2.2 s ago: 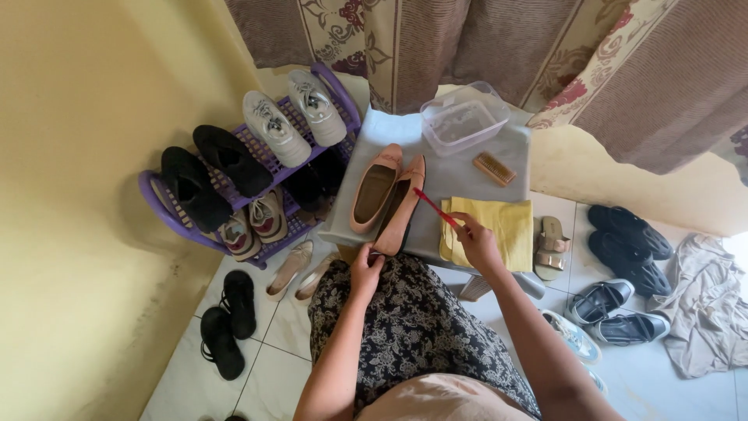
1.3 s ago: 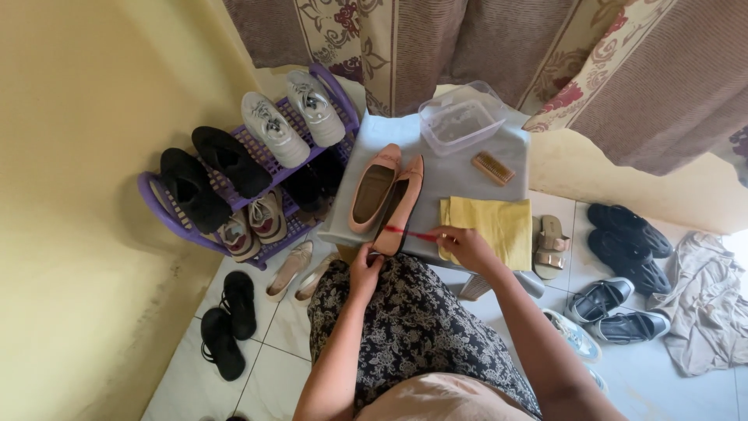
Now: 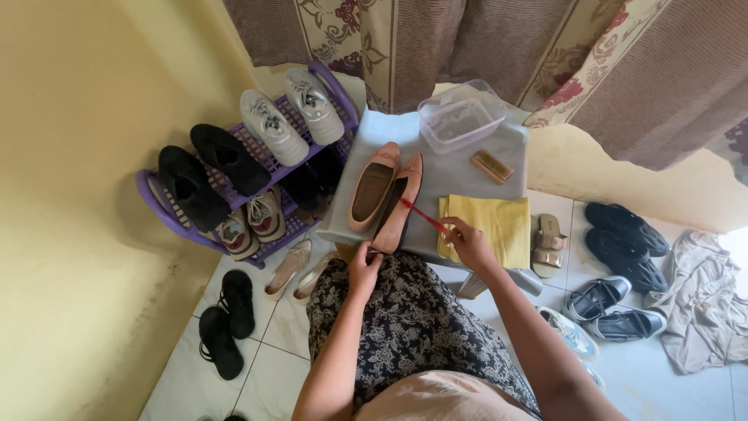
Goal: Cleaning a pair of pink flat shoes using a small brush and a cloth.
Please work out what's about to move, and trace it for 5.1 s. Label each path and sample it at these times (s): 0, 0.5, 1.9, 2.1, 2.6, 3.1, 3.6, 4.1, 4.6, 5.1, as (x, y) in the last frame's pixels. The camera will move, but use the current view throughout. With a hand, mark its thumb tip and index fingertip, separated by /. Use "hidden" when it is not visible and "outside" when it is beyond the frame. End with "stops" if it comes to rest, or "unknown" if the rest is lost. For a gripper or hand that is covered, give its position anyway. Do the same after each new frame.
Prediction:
red toothbrush: (425, 216) (421, 225) (428, 215) (422, 228) (433, 210) (422, 228) (434, 216) (434, 219) (440, 213) (429, 208)
right hand: (448, 233)/(439, 221) (442, 237)/(437, 230) (446, 232)/(447, 230) (443, 239)/(446, 237) (449, 228)/(449, 228) (442, 239)/(443, 236) (461, 225)/(459, 221) (467, 223)/(460, 216) (472, 222)/(465, 218) (462, 213)/(456, 213)

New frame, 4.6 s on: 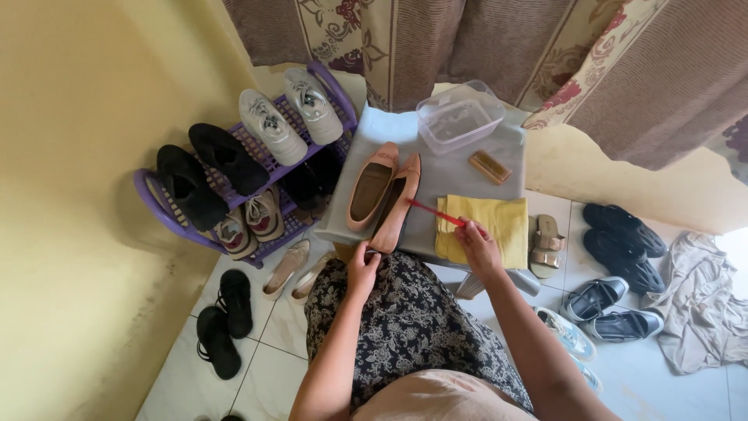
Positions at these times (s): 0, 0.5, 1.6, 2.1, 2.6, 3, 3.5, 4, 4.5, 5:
red toothbrush: (438, 213) (427, 208) (442, 206) (435, 206) (430, 214) (439, 199) (417, 225) (426, 212) (431, 207) (418, 229)
right hand: (470, 222)/(463, 218) (459, 213)/(454, 213) (469, 216)/(470, 216) (461, 224)/(446, 208) (454, 228)/(443, 212) (457, 220)/(449, 203) (442, 237)/(430, 223) (444, 232)/(436, 216) (448, 229)/(440, 212) (442, 242)/(431, 229)

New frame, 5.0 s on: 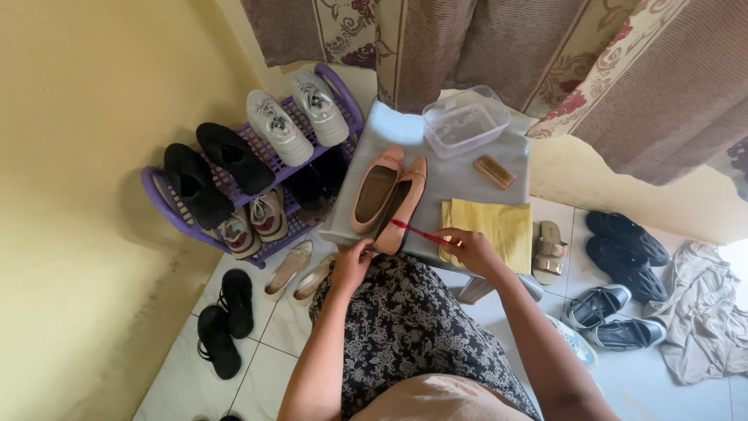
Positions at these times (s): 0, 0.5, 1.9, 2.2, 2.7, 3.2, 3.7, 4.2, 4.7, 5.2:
red toothbrush: (422, 234) (428, 218) (429, 211) (428, 214) (428, 210) (425, 216) (416, 232) (451, 194) (472, 185) (482, 195)
right hand: (446, 247)/(435, 234) (452, 239)/(443, 225) (452, 239)/(445, 222) (452, 241)/(444, 225) (451, 239)/(443, 222) (447, 240)/(439, 225) (447, 248)/(437, 236) (473, 221)/(466, 204) (493, 204)/(490, 189) (505, 240)/(529, 229)

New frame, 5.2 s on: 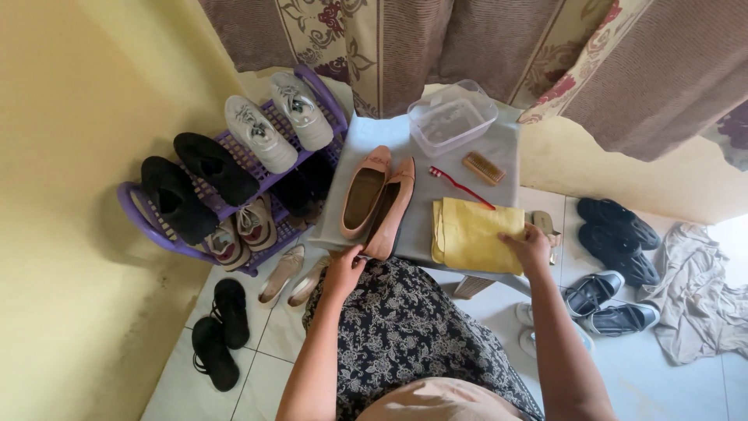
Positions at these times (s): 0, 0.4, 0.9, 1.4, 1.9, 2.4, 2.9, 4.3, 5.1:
yellow cloth: (477, 236) (488, 240) (412, 193) (398, 203) (375, 253) (416, 219) (402, 231) (463, 239) (461, 238)
right hand: (496, 236)/(519, 224) (511, 239)/(514, 232) (407, 183)/(419, 163) (377, 225)/(381, 204) (363, 252)/(371, 265) (439, 190)/(435, 202) (397, 264)/(371, 247) (488, 236)/(518, 216) (489, 201)/(488, 197)

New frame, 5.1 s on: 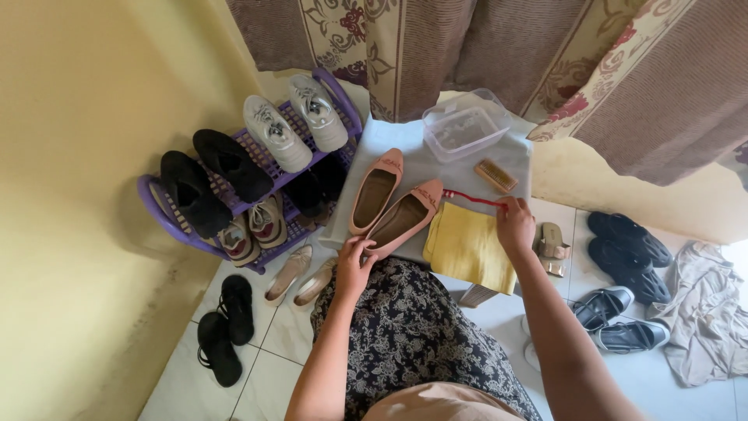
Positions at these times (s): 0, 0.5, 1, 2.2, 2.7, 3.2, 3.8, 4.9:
red toothbrush: (476, 200) (493, 151) (484, 133) (482, 125) (482, 128) (497, 116) (488, 147) (460, 201)
left hand: (377, 253)/(375, 242) (378, 252)/(374, 243) (376, 251)/(374, 244) (376, 250)/(374, 242) (374, 246)/(374, 242) (374, 245)/(374, 244) (365, 241)/(365, 234) (372, 247)/(362, 244)
right hand: (500, 210)/(499, 206) (523, 142)/(521, 140) (484, 138)/(479, 134) (501, 148)/(495, 142) (512, 144)/(508, 143) (515, 144)/(511, 142) (505, 171)/(502, 159) (482, 223)/(478, 214)

